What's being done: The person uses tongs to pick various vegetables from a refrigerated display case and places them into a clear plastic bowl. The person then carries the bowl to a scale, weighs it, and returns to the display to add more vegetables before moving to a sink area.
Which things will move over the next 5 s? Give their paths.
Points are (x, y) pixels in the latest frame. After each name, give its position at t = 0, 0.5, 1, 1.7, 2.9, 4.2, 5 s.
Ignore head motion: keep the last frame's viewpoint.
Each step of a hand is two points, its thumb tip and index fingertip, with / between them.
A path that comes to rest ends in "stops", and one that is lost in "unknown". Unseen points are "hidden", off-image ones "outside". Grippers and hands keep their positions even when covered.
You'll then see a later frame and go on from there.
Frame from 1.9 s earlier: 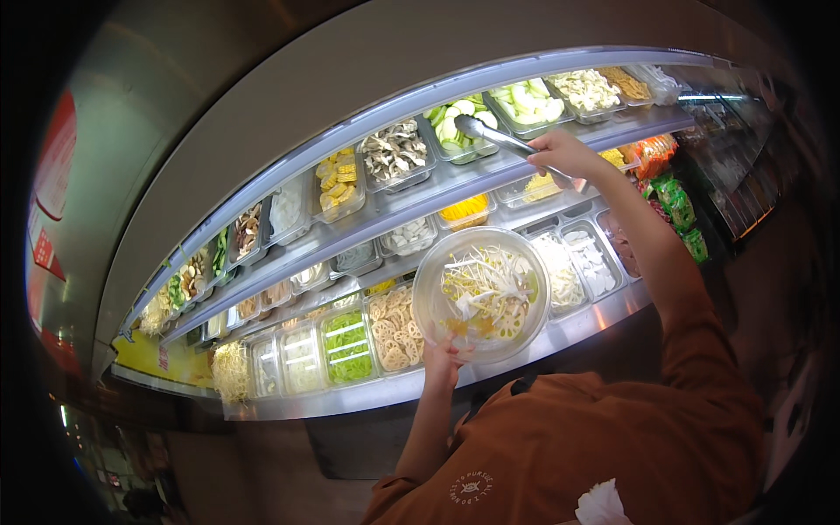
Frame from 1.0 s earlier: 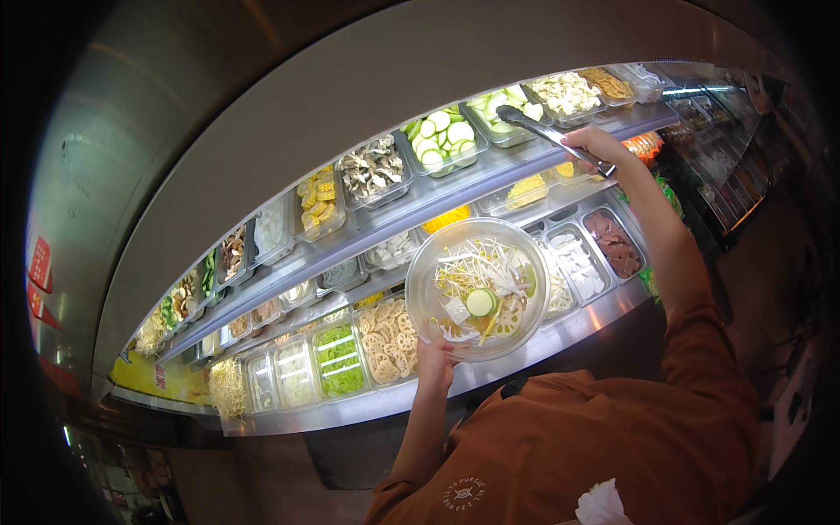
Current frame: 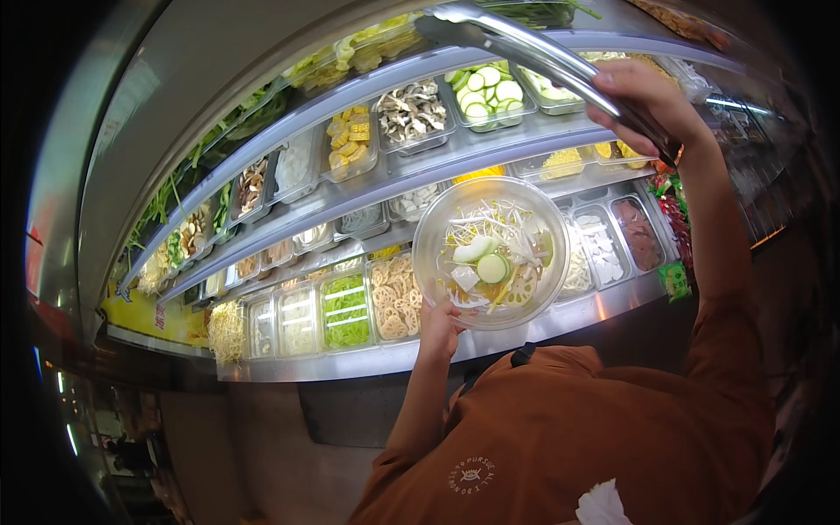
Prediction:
clear plastic bowl: (491, 253) (433, 276) (425, 277) (511, 251) (592, 214) (408, 336) (277, 375)
metal tongs: (558, 68) (457, 134) (496, 133) (661, 111) (650, 119) (469, 246) (232, 231)
round zucchini slice: (492, 268) (438, 290) (430, 291) (510, 267) (590, 228) (417, 347) (283, 384)
pale green melon slice: (472, 249) (417, 280) (410, 280) (494, 245) (576, 206) (395, 342) (268, 378)
left hand: (453, 304)/(433, 278) (418, 338)/(398, 310) (410, 337)/(393, 310) (472, 304)/(455, 269) (556, 257)/(546, 222) (406, 395)/(388, 373) (280, 421)/(269, 403)
right hand: (594, 77)/(603, 112) (484, 138)/(503, 154) (517, 145)/(526, 152) (666, 131)/(666, 134) (668, 145)/(664, 133) (509, 261)/(490, 249) (231, 234)/(241, 240)

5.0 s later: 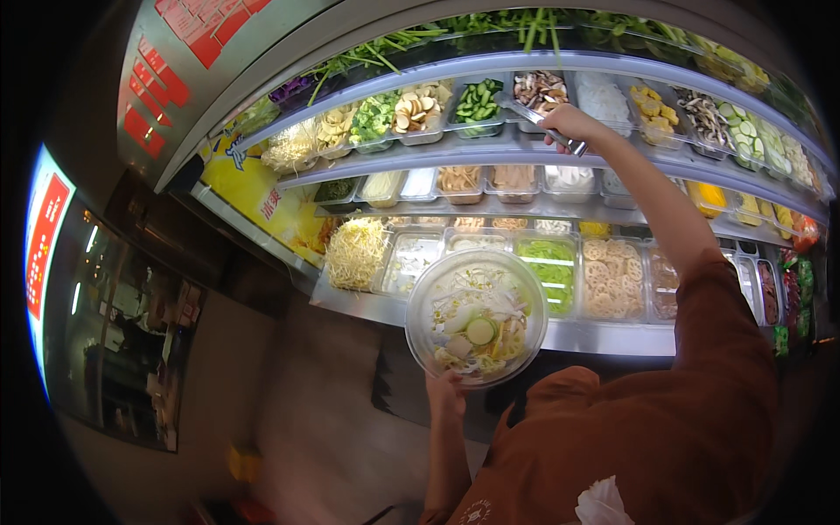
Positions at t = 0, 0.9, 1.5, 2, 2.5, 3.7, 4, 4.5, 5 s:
clear plastic bowl: (476, 318) (420, 250) (413, 236) (413, 234) (412, 226) (408, 225) (394, 237) (374, 237) (355, 231)
metal tongs: (541, 122) (499, 110) (468, 118) (473, 119) (490, 116) (455, 125) (418, 124) (395, 124) (359, 135)
round zucchini slice: (479, 331) (419, 263) (410, 251) (410, 248) (409, 242) (404, 242) (391, 254) (373, 255) (355, 247)
pale green melon slice: (459, 318) (407, 247) (402, 232) (401, 229) (399, 223) (393, 224) (380, 238) (361, 240) (343, 234)
dark green cucumber slices: hidden hidden (387, 268) (387, 265) (387, 259) (383, 259) (372, 271) (357, 272) (341, 265)
round king oyster mushroom slices: hidden hidden hidden hidden (416, 251) (413, 235) (399, 247) (380, 246) (361, 239)
left hand: (459, 378)/(436, 351) (384, 289)/(384, 266) (375, 272)/(382, 247) (374, 268)/(380, 243) (374, 263)/(378, 240) (370, 262)/(373, 242) (362, 275)/(366, 255) (347, 277)/(349, 259) (333, 271)/(333, 254)
right hand: (539, 124)/(544, 137) (506, 119)/(512, 129) (474, 127)/(481, 136) (479, 126)/(482, 135) (484, 117)/(489, 124) (468, 129)/(475, 140) (424, 130)/(431, 139) (408, 136)/(412, 141) (367, 142)/(374, 146)

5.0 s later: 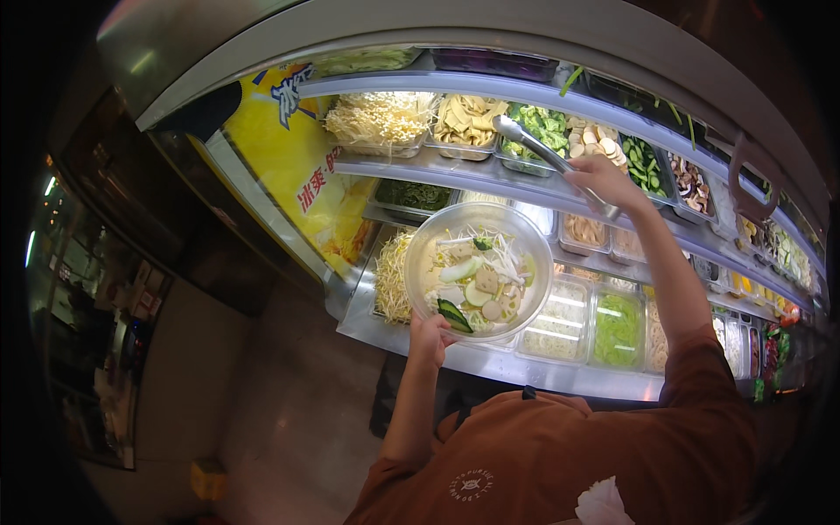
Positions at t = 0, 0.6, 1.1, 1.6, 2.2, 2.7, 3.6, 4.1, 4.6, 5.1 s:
clear plastic bowl: (479, 272) (454, 270) (453, 274) (424, 266) (425, 261) (423, 267) (399, 268) (408, 248) (416, 254) (414, 253)
metal tongs: (551, 159) (537, 199) (456, 156) (456, 157) (501, 257) (479, 263) (465, 145) (466, 165) (433, 133) (473, 69)
round zucchini slice: (478, 294) (455, 294) hidden hidden hidden hidden hidden hidden hidden hidden
pale green melon slice: (458, 272) (435, 272) (435, 275) (405, 267) (402, 260) (402, 263) (380, 268) (389, 247) (397, 253) (395, 252)
dark green cucumber slices: (453, 315) (433, 316) (431, 320) (401, 311) (397, 305) (392, 310) (377, 314) (385, 293) stops
round king oyster mushroom slices: (488, 285) (465, 283) (469, 309) (439, 303) hidden hidden hidden hidden hidden hidden
broccoli floret: (483, 243) (456, 242) (456, 247) (425, 240) (433, 233) (423, 236) (403, 242) (414, 221) (422, 229) (422, 226)
yellow bamboo shoot slice: hidden (452, 192) (459, 292) (428, 284) hidden hidden hidden hidden hidden hidden
bunch of enoki mushrooms: hidden hidden (407, 126) (395, 130) (432, 285) (429, 293) (407, 292) (419, 271) (424, 279) (416, 280)
left hand: (445, 324)/(432, 294) (427, 325)/(413, 295) (423, 327)/(409, 297) (394, 318)/(382, 289) (387, 307)/(379, 276) (382, 313)/(374, 281) (367, 317)/(357, 286) (374, 294)/(366, 266) stops
right hand: (568, 177)/(572, 185) (577, 223)/(564, 212) (485, 183)/(490, 175) (487, 186)/(478, 174) (537, 286)/(531, 263) (518, 282)/(509, 272) (473, 166)/(472, 158) (482, 185)/(487, 188) (436, 147)/(442, 153) (475, 67)/(488, 96)

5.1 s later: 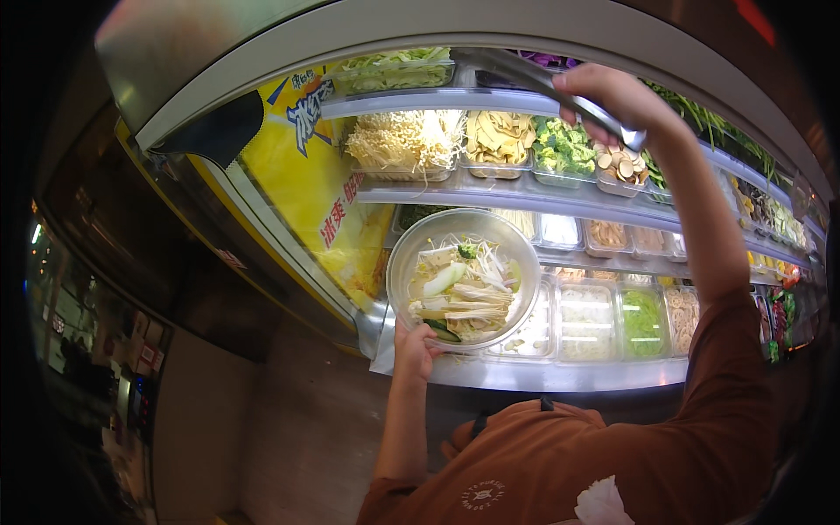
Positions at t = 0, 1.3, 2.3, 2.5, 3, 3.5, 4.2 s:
clear plastic bowl: (462, 280) (472, 273) (388, 452) (320, 466) (207, 450) (139, 412) (117, 391)
metal tongs: (551, 87) (583, 233) (395, 388) (319, 401) (200, 395) (129, 366) (125, 374)
dark green cucumber slices: (441, 329) (445, 323) (402, 494) (342, 506) (231, 485) (153, 437) hidden
bunch of enoki mushrooms: (470, 307) (482, 300) (408, 471) (336, 486) (217, 463) (143, 419) (122, 392)
pale green cabbage leaves: (427, 62) (483, 251) (345, 485) (216, 511) (117, 443) (86, 386) (84, 384)
left hand: (431, 333)/(417, 302) (434, 327)/(420, 296) (400, 503)/(371, 488) (334, 513)/(318, 501) (223, 492)/(223, 485) (149, 442)/(151, 440) (126, 407)/(129, 406)
right hand: (554, 85)/(565, 114) (617, 249)/(603, 245) (417, 418)/(417, 401) (347, 432)/(340, 417) (213, 421)/(212, 414) (134, 382)/(138, 383) (130, 390)/(132, 388)

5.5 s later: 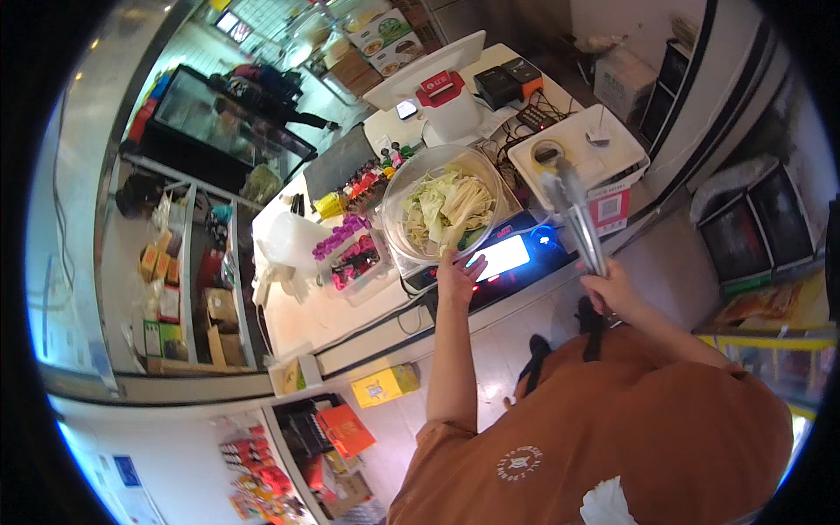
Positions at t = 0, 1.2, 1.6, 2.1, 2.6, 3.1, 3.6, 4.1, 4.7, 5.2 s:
clear plastic bowl: (442, 203) (708, 472) (726, 494) (740, 508) hidden hidden hidden hidden hidden hidden
metal tongs: (583, 234) (712, 505) outside hidden hidden hidden hidden hidden hidden hidden
dark green cucumber slices: hidden (676, 469) (704, 484) (731, 505) (737, 514) hidden hidden hidden hidden hidden
broccoli floret: hidden (731, 454) (742, 476) hidden hidden hidden hidden hidden hidden hidden
bunch of enoki mushrooms: (463, 210) (685, 477) (706, 493) (729, 514) (738, 519) hidden hidden hidden hidden hidden
pale green cabbage leaves: (433, 201) (711, 467) (725, 486) (742, 509) hidden hidden hidden hidden hidden hidden
left hand: (450, 248)/(456, 249) (682, 463)/(692, 447) (709, 481)/(720, 465) (736, 501)/(742, 493) (741, 512)/(744, 505) unknown
right hand: (584, 282)/(580, 269) (692, 512)/(702, 501) outside/(712, 524) unknown

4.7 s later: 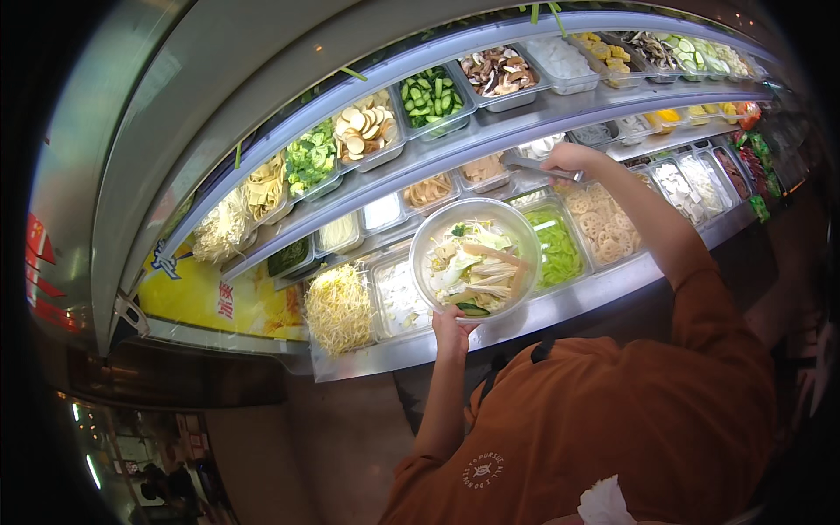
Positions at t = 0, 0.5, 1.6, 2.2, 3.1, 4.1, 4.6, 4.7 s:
clear plastic bowl: (475, 260) (468, 268) (464, 342) (437, 339) (458, 322) (379, 385) (350, 397) (351, 392)
metal tongs: (539, 167) (537, 165) (483, 236) (478, 252) (480, 110) (459, 108) stops
dark green cucumber slices: (470, 308) (465, 316) (479, 386) (445, 384) (465, 372) hidden hidden hidden
broccoli floret: (458, 230) (449, 238) (434, 320) (412, 313) (434, 296) (355, 363) (329, 380) (330, 375)
bunch of enoki mushrooms: (490, 278) (483, 285) (486, 351) (459, 351) (479, 335) (397, 401) (367, 410) (368, 405)
pale green cabbage leaves: (471, 260) (462, 267) (459, 339) (436, 329) (458, 312) (377, 372) (351, 383) (352, 377)
flat tan noodle strip: (493, 253) (484, 260) (473, 326) (452, 327) (473, 309) (391, 375) (358, 388) (360, 383)
flat tan noodle strip: hidden (494, 160) (485, 374) (454, 374) (473, 360) (396, 417) (367, 428) (369, 423)
left hand: (460, 312)/(453, 292) (454, 319)/(446, 301) (475, 393)/(467, 383) (441, 391)/(431, 377) (458, 379)/(455, 364) (385, 434)/(378, 418) (356, 441)/(356, 425) (357, 436)/(358, 422)
right hand: (543, 166)/(547, 176) (545, 168)/(549, 176) (501, 237)/(498, 242) (497, 256)/(490, 258) (487, 104)/(489, 112) (464, 111)/(470, 119) (455, 115)/(461, 117) (459, 112)/(465, 112)

